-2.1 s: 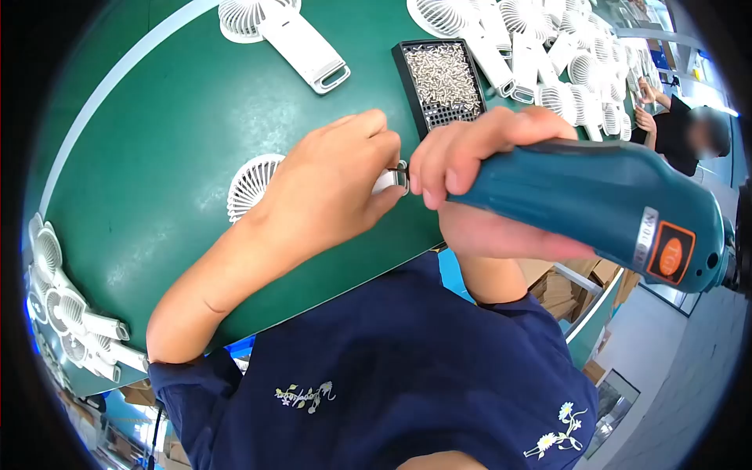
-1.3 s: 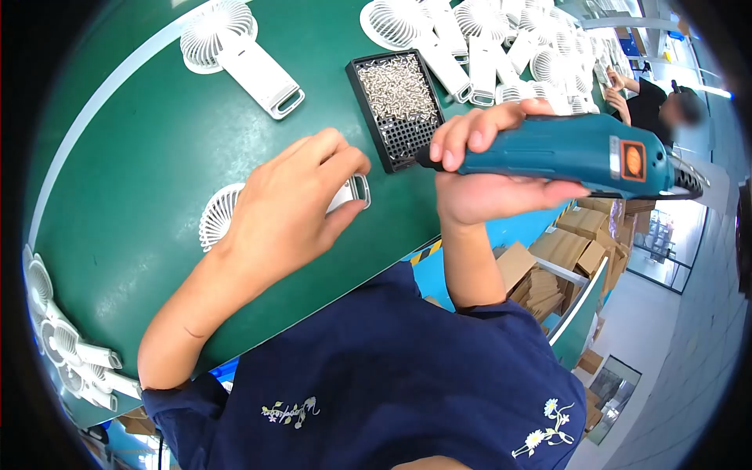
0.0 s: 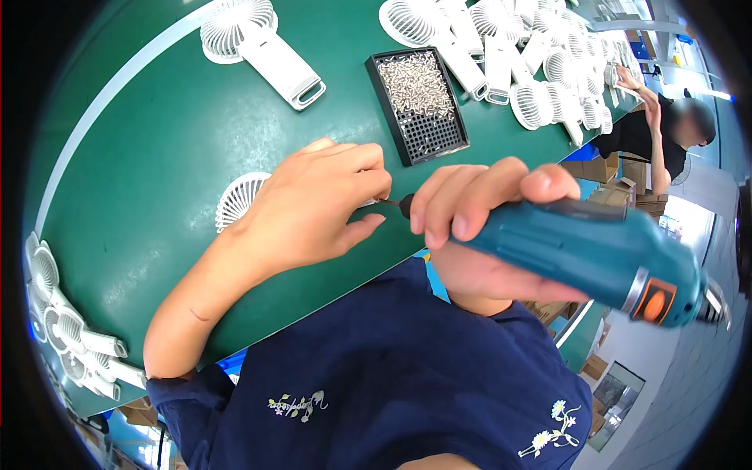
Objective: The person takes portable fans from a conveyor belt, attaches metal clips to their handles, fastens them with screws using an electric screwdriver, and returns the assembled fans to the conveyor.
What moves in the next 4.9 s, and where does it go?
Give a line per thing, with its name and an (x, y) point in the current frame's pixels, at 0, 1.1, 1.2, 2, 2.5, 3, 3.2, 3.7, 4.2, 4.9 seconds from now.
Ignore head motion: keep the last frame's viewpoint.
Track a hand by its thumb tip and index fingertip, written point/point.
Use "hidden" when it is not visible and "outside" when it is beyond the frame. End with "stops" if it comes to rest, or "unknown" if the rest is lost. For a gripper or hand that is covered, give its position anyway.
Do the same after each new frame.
teal electric screwdriver: (564, 247) (572, 217) (568, 209) (547, 204) (433, 179) (429, 170) (437, 170) (590, 164) (581, 124) (555, 120)
white handheld fan: (270, 202) (261, 202) (238, 203) outside outside outside outside outside outside hidden
white handheld fan: (262, 49) (262, 49) (262, 49) outside outside outside outside hidden hidden hidden
white handheld fan: hidden hidden hidden hidden (76, 340) (122, 320) (150, 229) (229, 115) (218, 101) (212, 107)
white handheld fan: hidden hidden hidden hidden hidden (135, 363) (132, 295) (225, 188) (310, 175) (338, 210)
left hand: (372, 218)/(372, 199) (343, 218)/(361, 178) (297, 218)/(317, 183) unknown
right hand: (582, 319)/(543, 175) (617, 264)/(587, 155) (608, 251)/(574, 156) (567, 241)/(504, 177) (472, 172)/(400, 148) (463, 162)/(396, 151) (477, 172)/(394, 155) (618, 197)/(592, 122) (613, 183)/(562, 71) (599, 162)/(559, 74)

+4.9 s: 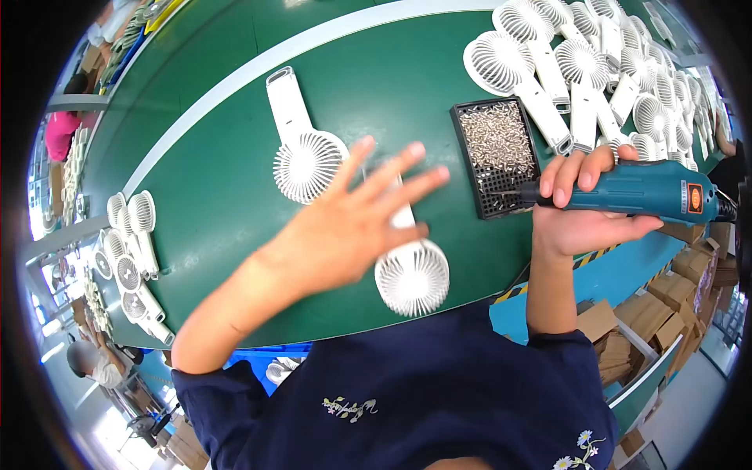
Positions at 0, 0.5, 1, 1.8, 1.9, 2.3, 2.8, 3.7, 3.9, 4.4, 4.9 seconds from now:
teal electric screwdriver: (623, 192) (640, 210) (639, 195) (629, 211) (629, 210) (627, 209) (631, 218) (597, 199) (598, 174) (595, 174) (608, 228)
white handheld fan: (302, 143) (334, 147) (351, 176) (339, 177) stops
white handheld fan: (407, 249) (381, 195) (398, 224) (367, 221) (367, 221) (367, 221) (367, 221) (364, 222) stops
left hand: (378, 237)/(414, 230) (378, 176)/(346, 103) (405, 236)/(411, 166) (440, 226)/(450, 205) (444, 225)/(452, 205) (445, 223)/(447, 209) (444, 225)/(448, 212) (440, 221)/(439, 205) (441, 220)/(441, 206) (440, 213)/(437, 204) (436, 216)/(444, 200)
right hand: (661, 242)/(629, 140) (665, 264)/(649, 156) (656, 265)/(627, 130) (689, 264)/(646, 124) (686, 265)/(646, 124) (685, 262)/(644, 128) (684, 267)/(648, 143) (631, 303)/(536, 108) (642, 278)/(523, 92) (641, 280)/(491, 118) (658, 311)/(595, 126)

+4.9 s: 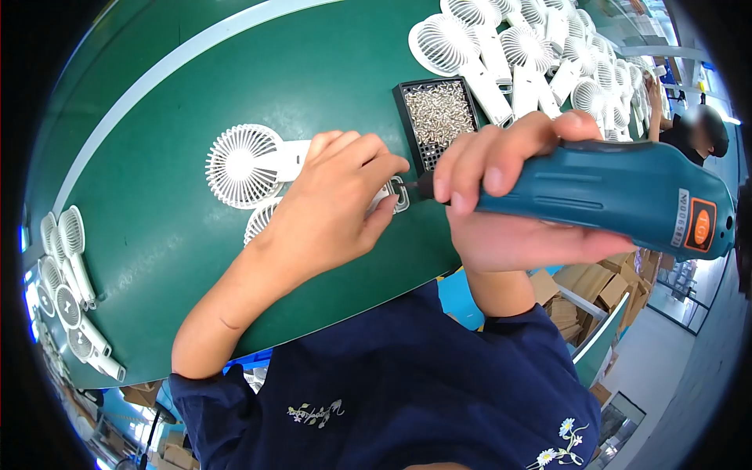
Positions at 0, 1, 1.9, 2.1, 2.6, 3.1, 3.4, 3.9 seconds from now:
teal electric screwdriver: (587, 194) (593, 190) (584, 260) (570, 264) (594, 250) (587, 151) (582, 144) (602, 175)
white handheld fan: (305, 211) (309, 214) (312, 215) (310, 216) (307, 219) (332, 221) stops
left hand: (388, 197)/(396, 180) (392, 207)/(392, 198) (385, 225)/(395, 212) (384, 224)/(393, 213) (381, 227)/(404, 194) (373, 224)/(379, 126) (372, 224)/(376, 123) (370, 222)/(375, 113)
right hand: (634, 264)/(584, 101) (641, 249)/(584, 100) (596, 310)/(552, 178) (575, 316)/(537, 197) (633, 313)/(621, 187) (618, 221)/(558, 95) (612, 213)/(540, 89) (624, 247)/(579, 103)

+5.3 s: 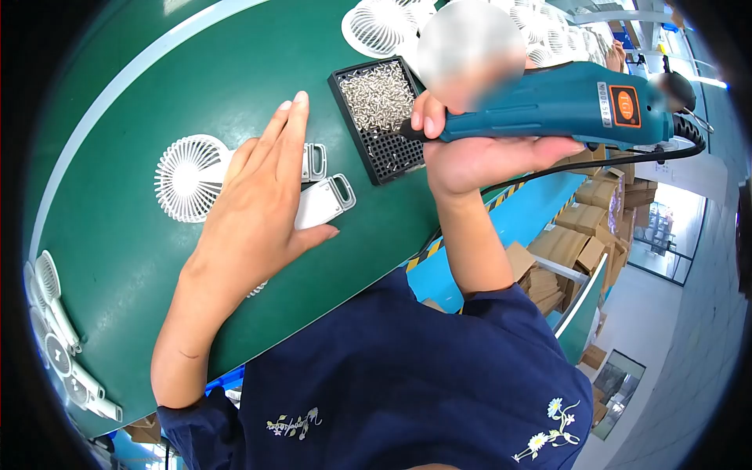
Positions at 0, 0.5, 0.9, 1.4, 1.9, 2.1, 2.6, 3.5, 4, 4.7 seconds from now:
teal electric screwdriver: (552, 110) (540, 104) (555, 122) (496, 143) (532, 153) (549, 187) (454, 228) (578, 182) (556, 113) (554, 167)
white handheld fan: (223, 174) (223, 174) (223, 174) (223, 174) (223, 174) (223, 176) outside stops
white handheld fan: (282, 223) (282, 223) (282, 223) (282, 223) (282, 223) (259, 235) outside stops
white handheld fan: hidden hidden hidden hidden hidden hidden hidden (165, 195) (297, 161) (237, 170)
white handheld fan: hidden hidden hidden hidden hidden hidden hidden (112, 208) (220, 175) (232, 244)
right hand: (587, 171)/(506, 51) (571, 169)/(472, 50) (608, 189)/(538, 40) (563, 213)/(366, 70) (576, 223)/(480, 71) (595, 224)/(542, 135) (494, 232)/(416, 195) (606, 217)/(574, 141) (585, 170)/(518, 61) (588, 227)/(522, 110)

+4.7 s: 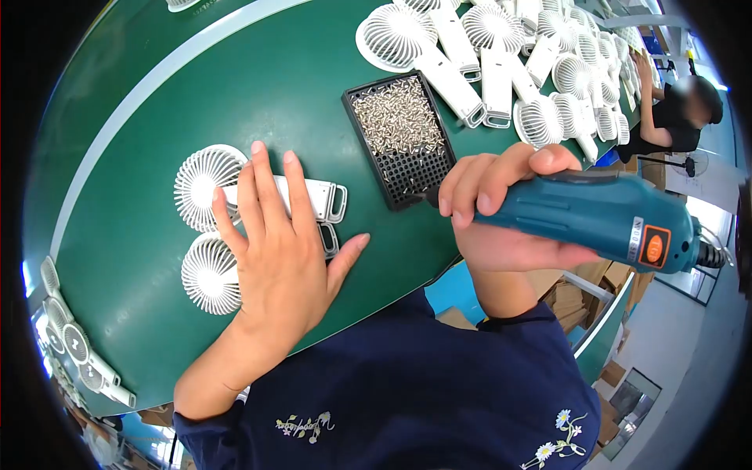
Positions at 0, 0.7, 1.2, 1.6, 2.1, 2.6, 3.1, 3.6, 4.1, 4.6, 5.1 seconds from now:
teal electric screwdriver: (576, 214) (554, 193) (552, 196) (601, 180) (528, 240) (504, 155) (495, 190) (574, 205) (582, 235) (507, 230) (510, 220)
white handheld fan: (249, 193) (246, 194) (246, 194) (246, 194) (244, 196) (242, 197) (239, 199) (257, 198) (231, 211) stops
white handheld fan: (244, 266) (264, 269) stops
left hand: (350, 234)/(294, 163) (342, 242)/(347, 222) (348, 239)/(343, 225) (347, 241)/(341, 230) (331, 218)/(322, 200) (330, 214)/(326, 195) (327, 215)/(329, 178) (278, 186)/(288, 150) (333, 244)/(338, 200) (334, 254)/(330, 243) (326, 240)/(325, 229)
right hand: (605, 280)/(543, 147) (638, 240)/(566, 110) (636, 246)/(565, 94) (630, 250)/(433, 153) (560, 339)/(377, 138) (573, 263)/(338, 96) (553, 289)/(345, 116) (609, 273)/(558, 137) (650, 297)/(628, 170) (620, 288)/(484, 120) (625, 282)/(502, 90)

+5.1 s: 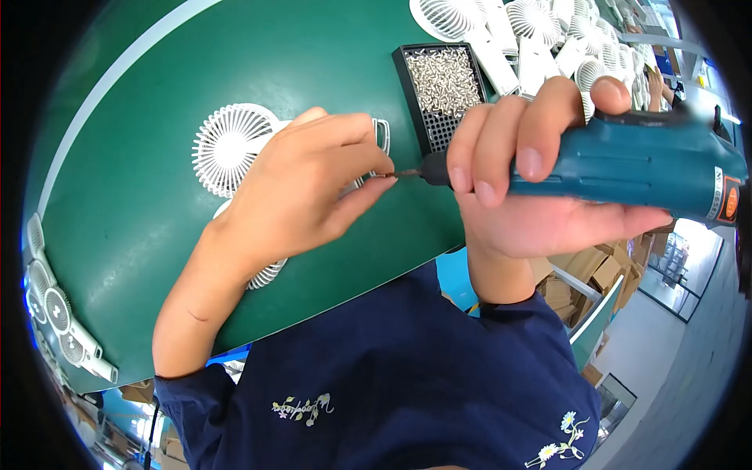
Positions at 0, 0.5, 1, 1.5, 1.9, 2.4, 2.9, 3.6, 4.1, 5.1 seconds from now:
teal electric screwdriver: (599, 164) (587, 152) (580, 216) (564, 196) (571, 202) (605, 154) (622, 193) (600, 187) (543, 190) (615, 148)
left hand: (371, 188)/(375, 174) (372, 167)/(381, 154) (363, 172)/(362, 157) (364, 168)/(361, 153) (365, 167)/(365, 152) (364, 169)/(384, 137) (381, 186)/(396, 152) (370, 196)/(376, 186) (363, 190)/(358, 181) (361, 186)/(380, 163)
right hand: (669, 231)/(625, 64) (657, 200)/(632, 97) (607, 307)/(560, 82) (595, 295)/(490, 72) (599, 295)/(529, 104) (629, 225)/(604, 88) (676, 264)/(672, 129) (665, 251)/(613, 79) (634, 321)/(502, 11) (651, 213)/(627, 88)

